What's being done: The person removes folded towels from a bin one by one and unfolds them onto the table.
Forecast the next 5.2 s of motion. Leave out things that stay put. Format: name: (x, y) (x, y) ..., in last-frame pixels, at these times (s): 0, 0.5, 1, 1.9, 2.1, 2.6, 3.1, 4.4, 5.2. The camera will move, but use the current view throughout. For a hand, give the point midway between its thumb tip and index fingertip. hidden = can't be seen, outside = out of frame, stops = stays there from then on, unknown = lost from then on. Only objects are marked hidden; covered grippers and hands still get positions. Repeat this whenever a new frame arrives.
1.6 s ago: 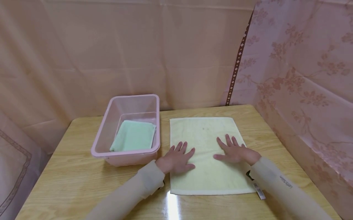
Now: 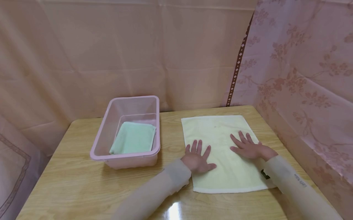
pale yellow towel: (223, 151) (230, 147) (235, 145) (239, 141) (239, 142) (239, 142) (242, 141) stops
left hand: (213, 155) (223, 151) (223, 146) unknown
right hand: (231, 140) (239, 137) (243, 135) (245, 134) (246, 134) (246, 135) (242, 131) (179, 118) (160, 121)

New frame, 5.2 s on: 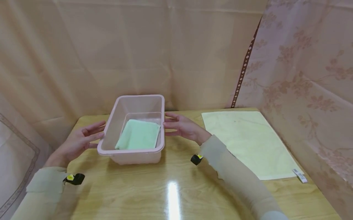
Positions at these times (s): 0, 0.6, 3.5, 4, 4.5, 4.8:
pink plastic bin: (135, 129) (134, 129) (89, 131) stops
left hand: (106, 129) (107, 131) (53, 135) unknown
right hand: (164, 120) (161, 121) (111, 125) stops

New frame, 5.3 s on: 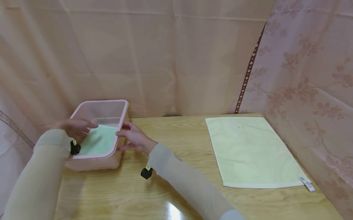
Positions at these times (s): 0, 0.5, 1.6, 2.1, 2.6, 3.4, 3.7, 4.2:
mint green towel: (99, 141) (101, 141) (101, 142) (102, 139) (102, 137) (106, 118) (104, 100) hidden
left hand: (95, 126) (96, 131) (96, 143) (102, 137) (103, 134) (103, 110) (101, 93) unknown
right hand: (116, 128) (116, 128) (116, 129) (116, 128) (117, 128) (117, 128) (122, 120) unknown

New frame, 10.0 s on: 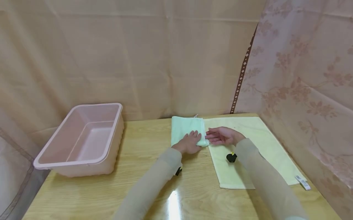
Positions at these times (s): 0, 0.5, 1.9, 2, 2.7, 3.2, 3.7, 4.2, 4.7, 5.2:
mint green towel: (188, 131) (188, 131) (189, 132) (188, 133) (185, 131) (175, 132) (171, 133) stops
left hand: (202, 140) (204, 140) (198, 128) (194, 125) (176, 115) (154, 117) (144, 125) (151, 124) (141, 129) (145, 131)
right hand: (208, 132) (209, 132) (208, 132) (207, 132) (195, 131) (193, 135) unknown

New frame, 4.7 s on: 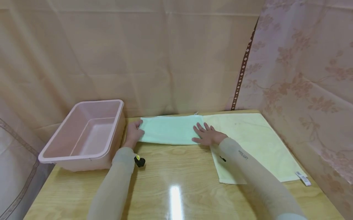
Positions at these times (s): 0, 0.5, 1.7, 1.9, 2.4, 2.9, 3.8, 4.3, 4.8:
left hand: (143, 126) (146, 128) (152, 120) (152, 121) (152, 121) (152, 121) (149, 121) (150, 123) (147, 118)

